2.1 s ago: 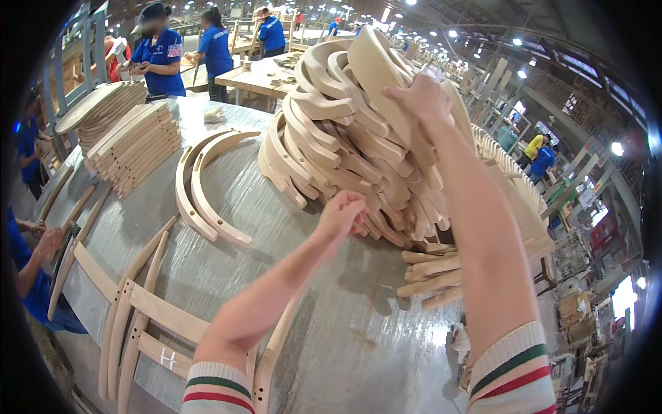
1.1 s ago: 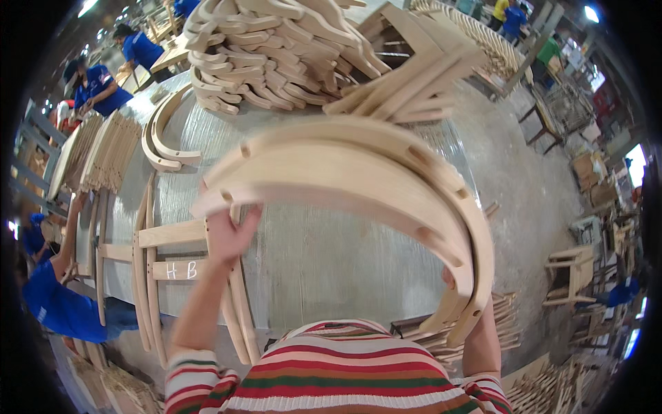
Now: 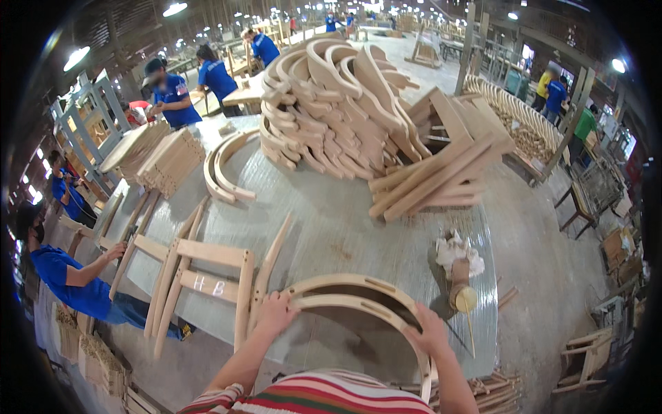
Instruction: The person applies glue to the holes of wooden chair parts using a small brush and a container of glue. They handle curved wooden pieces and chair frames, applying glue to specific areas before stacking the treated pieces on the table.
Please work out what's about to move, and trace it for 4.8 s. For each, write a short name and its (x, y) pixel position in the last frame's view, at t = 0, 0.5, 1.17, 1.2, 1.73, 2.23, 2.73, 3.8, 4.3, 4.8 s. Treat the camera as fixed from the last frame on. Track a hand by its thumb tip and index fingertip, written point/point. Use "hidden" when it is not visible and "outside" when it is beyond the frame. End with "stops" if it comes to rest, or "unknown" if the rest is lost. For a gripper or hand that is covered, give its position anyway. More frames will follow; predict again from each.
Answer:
curved wooden chair backrest: (316, 60) (310, 56) (323, 41) (325, 46) (499, 134) (412, 218) (383, 276) (380, 282) stops
left hand: (298, 306)/(288, 298) (331, 80)/(306, 74) (317, 102)/(321, 97) (322, 110)/(329, 104) (374, 290)/(373, 276) (301, 299)/(300, 289) (294, 295)/(290, 285) unknown
right hand: (405, 332)/(418, 307) (396, 343)/(397, 322) (397, 334)/(406, 311) (399, 331)/(409, 306) (447, 254)/(462, 232) (456, 290)/(466, 270) (427, 309)/(433, 294) (422, 314)/(428, 303) (412, 310)/(417, 299) (410, 309)/(415, 298)

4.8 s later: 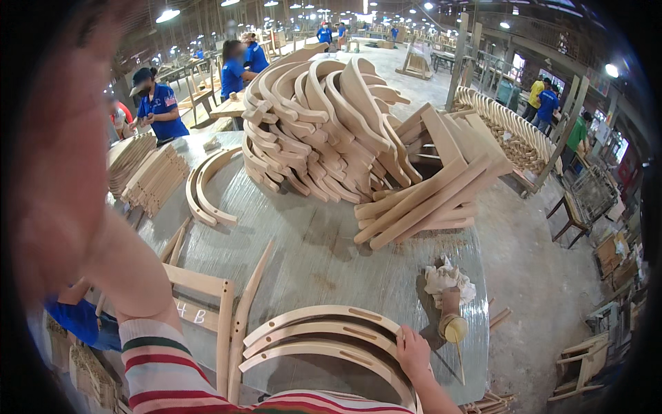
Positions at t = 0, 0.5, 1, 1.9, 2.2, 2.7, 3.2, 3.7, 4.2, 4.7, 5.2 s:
curved wooden chair backrest: (357, 88) (360, 75) (356, 67) (437, 188) (395, 265) (391, 300) (348, 288) stops
glue container with brown flap: (452, 326) (452, 326) (452, 326) (452, 326) (452, 326) (452, 326) (452, 326) (450, 327) (385, 337) (304, 357) (273, 346)
thin wooden glue brush: (460, 358) (460, 358) (460, 358) (460, 358) (460, 358) (460, 358) (455, 355) (463, 355) (468, 357) (357, 354) (344, 337)
right hand: (399, 340)/(404, 329) (400, 339)/(404, 330) (397, 345)/(404, 334) (438, 321)/(443, 302) (446, 349)/(449, 332) (433, 351)/(440, 342) (464, 371)/(455, 367) (474, 365)/(468, 360) (486, 362)/(483, 358) (343, 356)/(346, 356) (346, 338)/(345, 334)

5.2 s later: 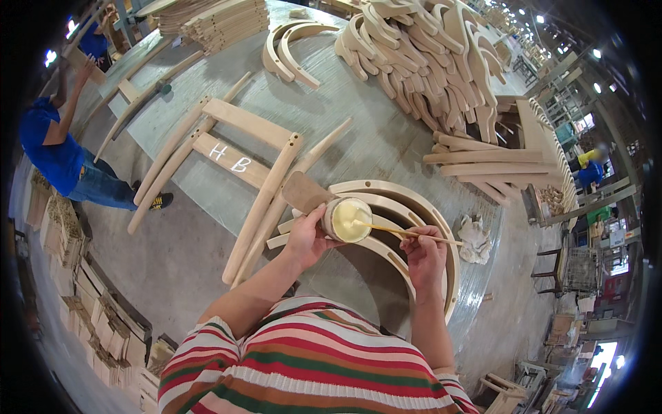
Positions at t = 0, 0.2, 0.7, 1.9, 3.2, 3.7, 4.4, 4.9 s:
glue container with brown flap: (348, 219) (352, 209) (357, 183) (303, 176) (311, 205) (307, 199) (268, 207) (278, 207)
thin wooden glue brush: (414, 235) (404, 225) (403, 202) (393, 173) (363, 199) (385, 188) (362, 184) (363, 180)
left hand: (321, 205)/(336, 203) (324, 195)/(340, 194) (332, 175)/(345, 175) (277, 175)/(292, 172) (282, 199)/(293, 194) (281, 195)/(293, 191) (244, 208)/(255, 202) (253, 208)/(263, 203)
right hand: (422, 235)/(423, 232) (417, 223)/(415, 228) (424, 203)/(419, 206) (387, 171)/(392, 178) (378, 196)/(377, 193) (395, 179)/(393, 188) (355, 183)/(362, 189) (355, 183)/(362, 188)

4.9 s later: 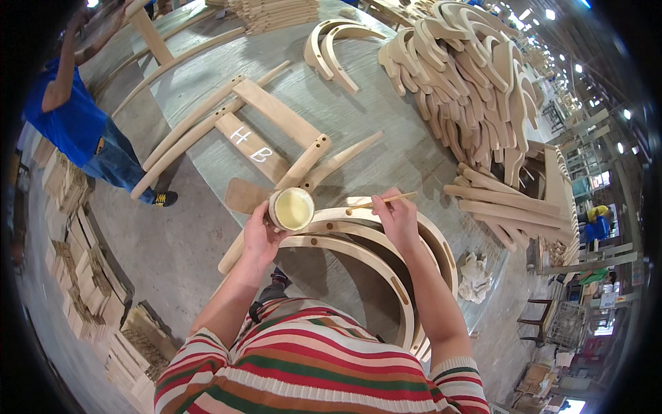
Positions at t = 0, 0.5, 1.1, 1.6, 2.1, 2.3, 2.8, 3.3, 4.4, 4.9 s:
glue container with brown flap: (292, 209) (310, 219) (315, 214) (279, 217) (268, 222) (268, 223) (279, 226) (292, 235) (257, 230) (259, 231)
thin wooden glue brush: (384, 200) (374, 213) (350, 223) (374, 224) (354, 225) (353, 220) (353, 232) (347, 223) (348, 237) (337, 241)
left hand: (265, 203)/(275, 200) (281, 208)/(293, 206) (286, 206)/(296, 204) (251, 214)/(261, 210) (241, 220)/(254, 215) (242, 220)/(254, 215) (251, 221)/(262, 216) (262, 227)/(276, 222) (231, 230)/(243, 224) (231, 231)/(244, 224)
right hand: (375, 201)/(380, 207) (369, 210)/(371, 214) (373, 223)/(372, 227) (371, 222)/(371, 227) (348, 223)/(354, 225) (345, 220)/(351, 223) (351, 233)/(352, 230) (355, 219)/(354, 221) (342, 238)/(347, 239) (330, 242)/(337, 240)

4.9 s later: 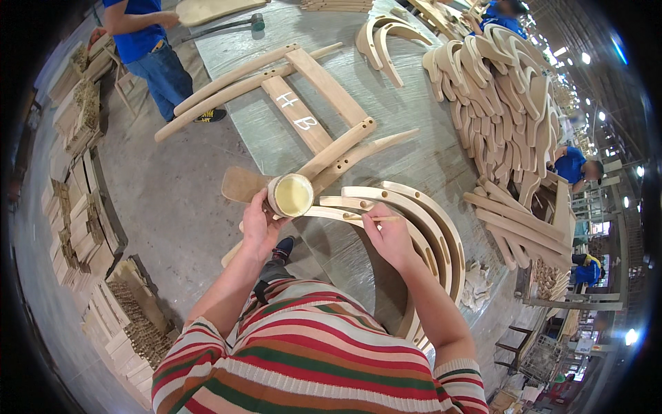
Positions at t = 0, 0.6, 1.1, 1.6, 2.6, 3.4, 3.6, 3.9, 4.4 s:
glue container with brown flap: (291, 196) (314, 196) (413, 251) (425, 274) (415, 273) (414, 278) (417, 280) (421, 283) (422, 292)
thin wooden glue brush: (372, 218) (391, 230) (456, 289) (441, 313) (440, 315) (444, 320) (448, 323) (452, 322) (450, 329)
left hand: (263, 190)/(276, 186) (289, 185)/(299, 183) (407, 227)/(412, 227) (426, 251)/(429, 257) (413, 250)/(417, 256) (413, 256)/(416, 261) (417, 255)/(421, 263) (423, 260)/(424, 263) (425, 268)/(428, 273)
right hand: (365, 218)/(373, 218) (392, 231)/(396, 230) (461, 285)/(455, 288) (444, 320)/(446, 320) (439, 312)/(441, 313) (440, 313)/(442, 314) (444, 315)/(446, 314) (452, 318)/(451, 319) (454, 326)/(450, 326)

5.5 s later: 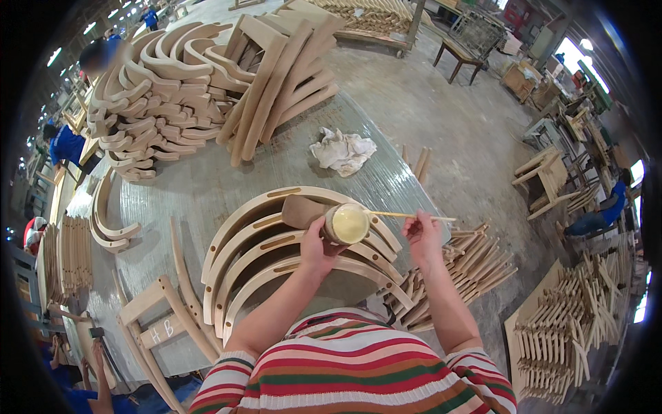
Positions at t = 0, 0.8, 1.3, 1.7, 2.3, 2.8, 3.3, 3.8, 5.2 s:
glue container with brown flap: (346, 225) (320, 251) (322, 252) (332, 239) (329, 229) (322, 227) (314, 235) (314, 235) (338, 232)
thin wooden glue brush: (410, 216) (384, 207) (385, 206) (394, 214) (380, 227) (417, 215) (380, 223) (378, 218) (382, 230)
left hand: (322, 218)/(333, 214) (293, 246)/(306, 240) (296, 246)/(308, 240) (306, 234)/(309, 229) (303, 226)/(311, 220) (295, 228)/(308, 220) (289, 236)/(300, 228) (286, 237)/(301, 229) (309, 229)/(315, 222)
right hand: (420, 210)/(418, 216) (378, 209)/(385, 208) (384, 207)/(391, 204) (385, 215)/(388, 216) (388, 220)/(388, 222) (414, 210)/(414, 215) (372, 224)/(380, 223) (372, 220)/(379, 218) (393, 223)/(394, 230)

